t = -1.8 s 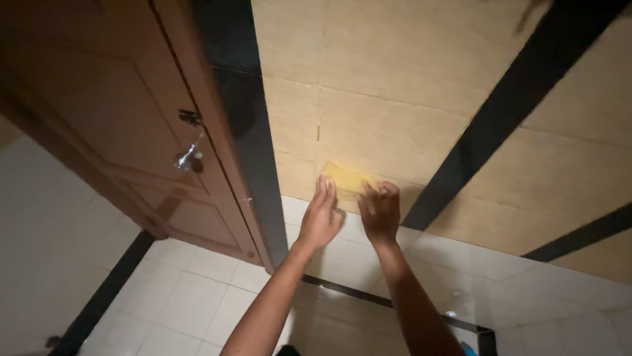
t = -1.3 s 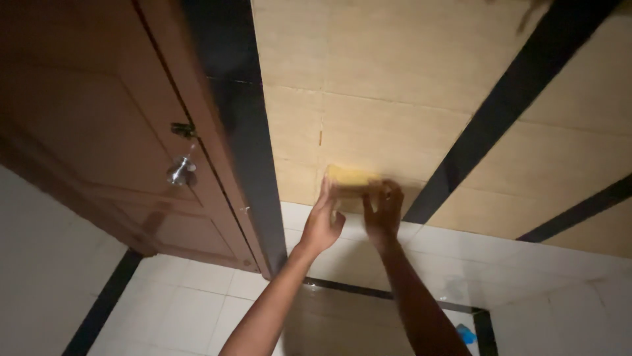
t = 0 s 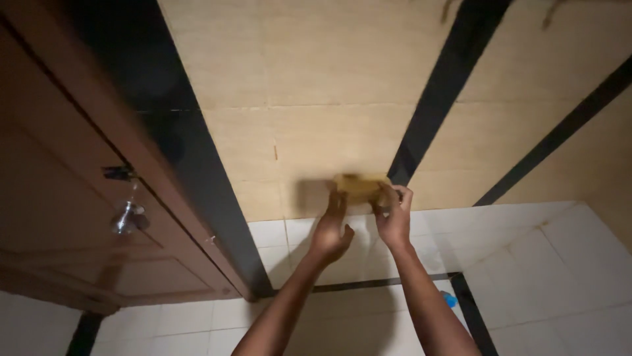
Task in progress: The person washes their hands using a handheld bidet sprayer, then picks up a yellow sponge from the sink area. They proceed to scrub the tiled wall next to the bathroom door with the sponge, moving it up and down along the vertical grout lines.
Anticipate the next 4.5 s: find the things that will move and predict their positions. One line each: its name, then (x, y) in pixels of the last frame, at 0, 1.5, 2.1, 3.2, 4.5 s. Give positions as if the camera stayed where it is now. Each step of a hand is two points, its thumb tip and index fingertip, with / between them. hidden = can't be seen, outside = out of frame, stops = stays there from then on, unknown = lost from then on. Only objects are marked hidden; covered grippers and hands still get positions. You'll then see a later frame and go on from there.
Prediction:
yellow sponge: (361, 187) (434, 193) (534, 130) (525, 188) (584, 177)
left hand: (348, 228)/(343, 191) (426, 227)/(416, 196) (511, 171)/(524, 128) (527, 225)/(526, 191) (567, 219)/(573, 185)
right hand: (375, 205)/(383, 184) (446, 204)/(456, 188) (536, 139)/(564, 119) (525, 200)/(535, 187) (593, 183)/(610, 175)

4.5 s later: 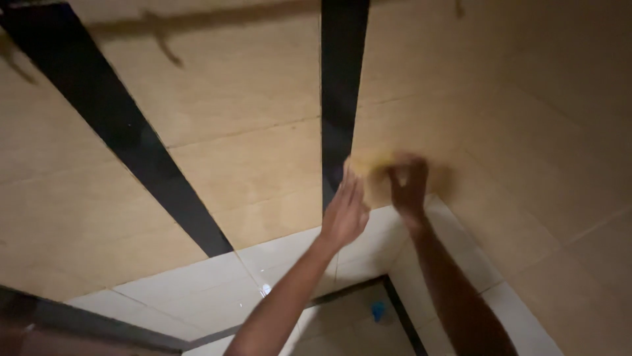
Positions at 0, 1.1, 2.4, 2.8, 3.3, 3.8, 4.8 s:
yellow sponge: (373, 166) (407, 155) (428, 161) (401, 177) (313, 202) (204, 253) outside
left hand: (363, 210)/(358, 177) (387, 201)/(393, 171) (409, 199)/(420, 163) (385, 224)/(393, 190) (307, 244)/(287, 210) (204, 290)/(171, 262) (6, 324)/outside
right hand: (389, 169)/(397, 160) (394, 182)/(427, 147) (420, 177)/(442, 154) (395, 201)/(421, 178) (306, 223)/(327, 193) (221, 271)/(216, 244) (22, 302)/(1, 283)

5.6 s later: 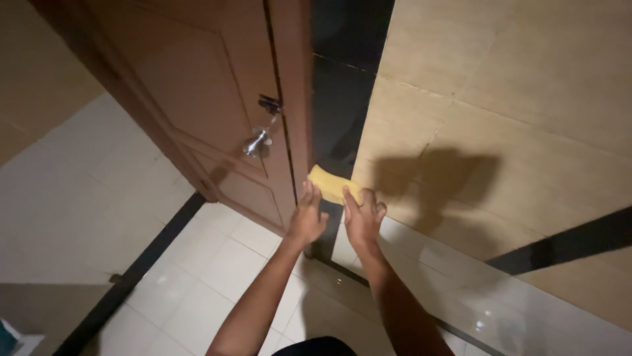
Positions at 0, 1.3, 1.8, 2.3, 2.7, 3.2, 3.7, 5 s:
yellow sponge: (335, 186) (418, 222) (496, 210) (485, 251) (580, 255) (573, 290) outside outside
left hand: (325, 215)/(314, 183) (401, 248)/(393, 218) (477, 243)/(470, 200) (467, 277)/(463, 242) (555, 293)/(557, 246) (548, 331)/(541, 281) outside outside
right hand: (345, 204)/(344, 188) (435, 243)/(438, 230) (511, 236)/(527, 222) (493, 272)/(508, 256) (583, 279)/(612, 265) (586, 311)/(604, 299) outside outside

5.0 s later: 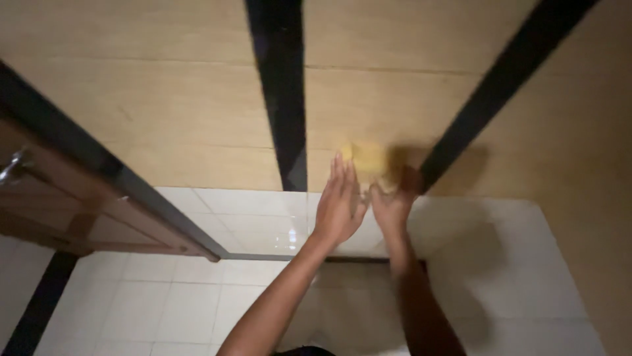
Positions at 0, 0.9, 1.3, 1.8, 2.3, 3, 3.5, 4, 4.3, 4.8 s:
yellow sponge: (367, 161) (223, 159) (167, 143) (99, 155) (102, 164) (105, 160) (103, 145) (101, 141) (107, 145) (120, 163)
left hand: (363, 201)/(348, 160) (225, 181)/(188, 155) (174, 166)/(128, 140) (105, 186)/(56, 152) (102, 193)/(74, 162) (108, 190)/(70, 158) (115, 170)/(70, 143) (119, 165)/(81, 143) (122, 168)/(91, 149) (132, 185)/(101, 166)
right hand: (376, 183)/(396, 166) (233, 176)/(236, 158) (180, 161)/(180, 144) (117, 171)/(112, 155) (126, 172)/(123, 154) (127, 174)/(123, 160) (124, 164)/(112, 146) (126, 163)/(104, 153) (127, 167)/(108, 155) (139, 181)/(120, 172)

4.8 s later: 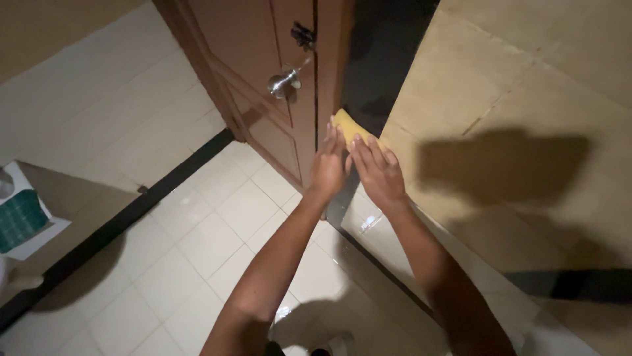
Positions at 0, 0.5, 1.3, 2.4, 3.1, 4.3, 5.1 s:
yellow sponge: (355, 133) (345, 146) (341, 162) (354, 115) (348, 161) (352, 177) (386, 165)
left hand: (349, 156)/(337, 125) (341, 168)/(331, 142) (336, 179)/(329, 157) (346, 139)/(328, 108) (339, 179)/(331, 153) (340, 192)/(336, 166) (367, 178)/(359, 151)
right hand: (362, 161)/(355, 143) (359, 174)/(349, 156) (347, 180)/(339, 170) (369, 135)/(351, 116) (363, 183)/(347, 164) (357, 195)/(350, 180) (395, 182)/(407, 170)

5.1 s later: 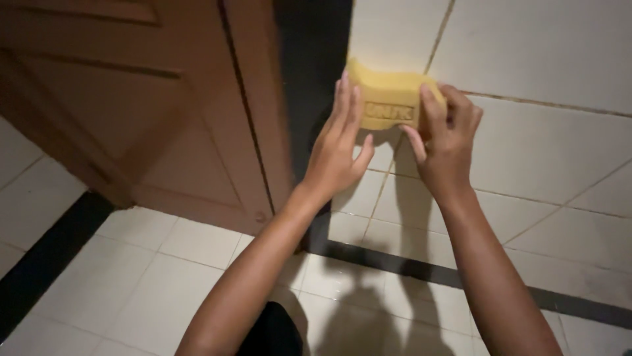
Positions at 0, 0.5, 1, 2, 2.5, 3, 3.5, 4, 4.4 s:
yellow sponge: (392, 99) (393, 179) (488, 120) (543, 150) outside (582, 175) (616, 142) (538, 194) (548, 150)
left hand: (368, 137)/(356, 82) (372, 213)/(367, 176) (443, 164)/(456, 111) (493, 199)/(511, 152) (574, 177)/(617, 123) (531, 215)/(554, 175) (544, 187)/(579, 137) (489, 226)/(511, 191) (500, 196)/(519, 148)
right hand: (405, 128)/(426, 88) (412, 198)/(414, 172) (503, 145)/(539, 112) (556, 169)/(593, 145) (621, 162)/outside (559, 192)/(613, 181) (580, 163)/outside (510, 214)/(552, 193) (520, 170)/(570, 145)

